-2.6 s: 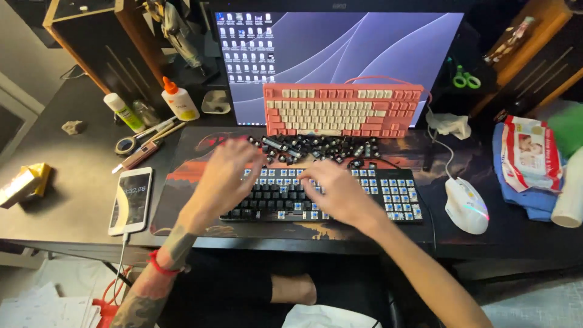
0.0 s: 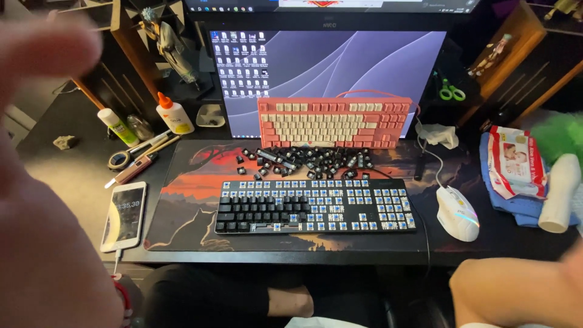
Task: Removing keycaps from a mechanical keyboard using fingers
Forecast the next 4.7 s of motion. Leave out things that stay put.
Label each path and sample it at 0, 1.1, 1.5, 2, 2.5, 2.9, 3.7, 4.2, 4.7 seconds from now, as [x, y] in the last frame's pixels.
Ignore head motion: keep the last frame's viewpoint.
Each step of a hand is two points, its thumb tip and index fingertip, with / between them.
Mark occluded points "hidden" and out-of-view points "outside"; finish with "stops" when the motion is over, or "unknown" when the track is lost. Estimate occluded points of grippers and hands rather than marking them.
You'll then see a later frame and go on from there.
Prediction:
left hand: [104, 310]/[166, 143] [230, 220]/[216, 202] [231, 219]/[213, 213] [231, 217]/[217, 219] [231, 218]/[219, 209] [232, 222]/[218, 210] [232, 217]/[223, 213] [231, 220]/[220, 214] [232, 226]/[218, 217]

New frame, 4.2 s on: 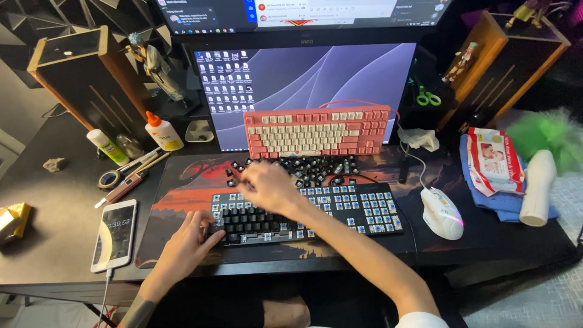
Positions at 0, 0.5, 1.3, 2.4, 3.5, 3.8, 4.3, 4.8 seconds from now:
left hand: [221, 232]/[210, 226] [223, 237]/[209, 229] [226, 235]/[213, 229] [231, 234]/[223, 221] [263, 199]/[265, 196] [241, 188]/[242, 176] [229, 209]/[239, 208] [244, 209]/[235, 211]
right hand: [238, 190]/[243, 187] [264, 194]/[261, 188] [314, 161]/[318, 142] [304, 164]/[304, 151] [323, 165]/[330, 155] [302, 204]/[303, 200] [298, 208]/[295, 203] [395, 195]/[389, 186]

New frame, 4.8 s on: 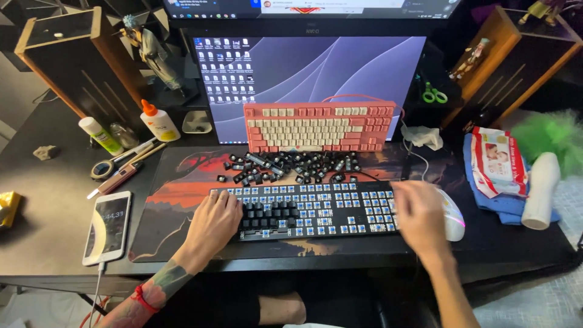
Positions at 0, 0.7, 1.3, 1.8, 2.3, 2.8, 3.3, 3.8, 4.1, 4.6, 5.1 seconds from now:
white computer mouse: [450, 216] [440, 208] stops
left hand: [241, 204]/[232, 206] [241, 193]/[232, 199] [240, 194]/[230, 200] [240, 160]/[228, 168] [253, 163]/[241, 154] [230, 168]/[234, 142] [240, 219]/[239, 201] [250, 214]/[240, 201] [255, 198]/[241, 191] [236, 179]/[226, 184] [260, 224]/[252, 200]
right hand: [397, 195]/[392, 186] [425, 209]/[438, 185] [425, 210]/[435, 190] stops

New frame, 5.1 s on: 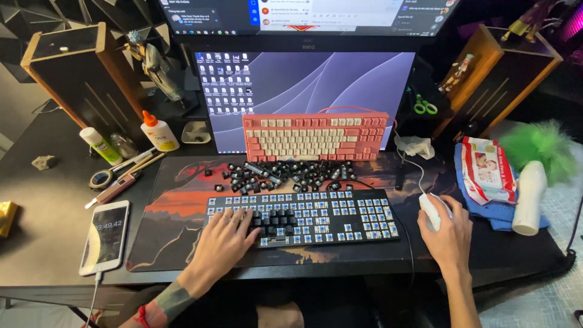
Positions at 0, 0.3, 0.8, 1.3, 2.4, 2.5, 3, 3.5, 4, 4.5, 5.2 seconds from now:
left hand: [258, 231]/[250, 208] [252, 216]/[250, 209] [258, 201]/[249, 209] [260, 203]/[251, 208] [260, 204]/[254, 207] [260, 204]/[254, 207] [261, 203]/[255, 205] [262, 205]/[255, 207] [254, 181]/[247, 181] [243, 184]/[246, 177] [254, 203]/[247, 207]
right hand: [422, 216]/[428, 198] [372, 212]/[369, 201] [275, 211]/[280, 211] [267, 207]/[281, 205] [265, 205]/[279, 208] [265, 203]/[279, 206] [271, 178]/[281, 176] [261, 203]/[270, 208] [267, 213]/[275, 209] [259, 204]/[274, 203] [261, 202]/[273, 207]

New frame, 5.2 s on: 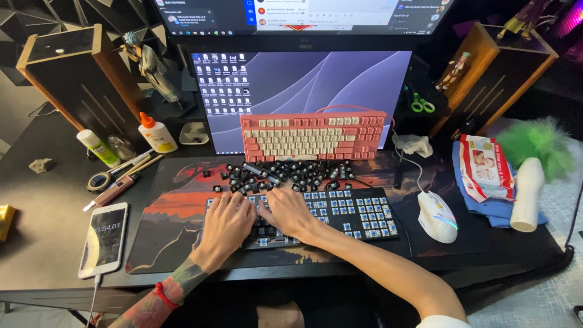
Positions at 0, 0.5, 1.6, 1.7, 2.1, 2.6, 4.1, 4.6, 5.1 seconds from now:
left hand: [253, 204]/[246, 209] [253, 203]/[247, 206] [260, 214]/[260, 212] [262, 222]/[262, 214] [259, 238]/[259, 214] [255, 243]/[259, 219] [228, 244]/[260, 219] [247, 185]/[256, 169] [222, 213]/[233, 207]
right hand: [260, 203]/[272, 209] [260, 192]/[273, 193] [285, 231]/[285, 217] [287, 233]/[284, 218] [289, 234]/[285, 219] [299, 238]/[292, 234] [291, 233]/[284, 226] [277, 227]/[285, 224] [286, 231]/[285, 224]

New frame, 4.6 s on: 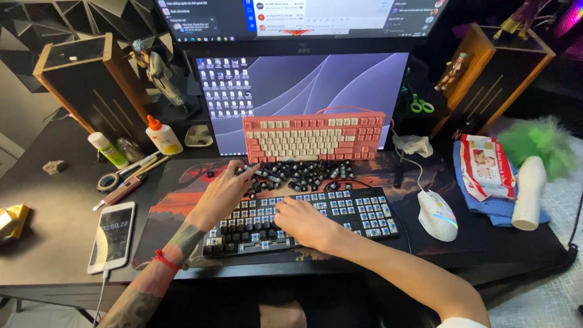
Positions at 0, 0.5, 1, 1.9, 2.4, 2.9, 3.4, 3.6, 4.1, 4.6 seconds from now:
left hand: [248, 184]/[257, 168] [224, 210]/[234, 205] [218, 238]/[225, 228] [229, 259]/[233, 233] [228, 256]/[234, 234] [227, 255]/[236, 236] [224, 253]/[235, 236] [221, 251]/[234, 235] [211, 217]/[211, 219] [216, 208]/[227, 185]
right hand: [277, 225]/[285, 222] [286, 229]/[286, 223] [278, 197]/[272, 195] [280, 231]/[267, 230] [284, 238]/[272, 239] [282, 233]/[272, 238] [275, 191]/[258, 180] [248, 231]/[249, 223] [242, 247]/[246, 227] [247, 238]/[247, 238]

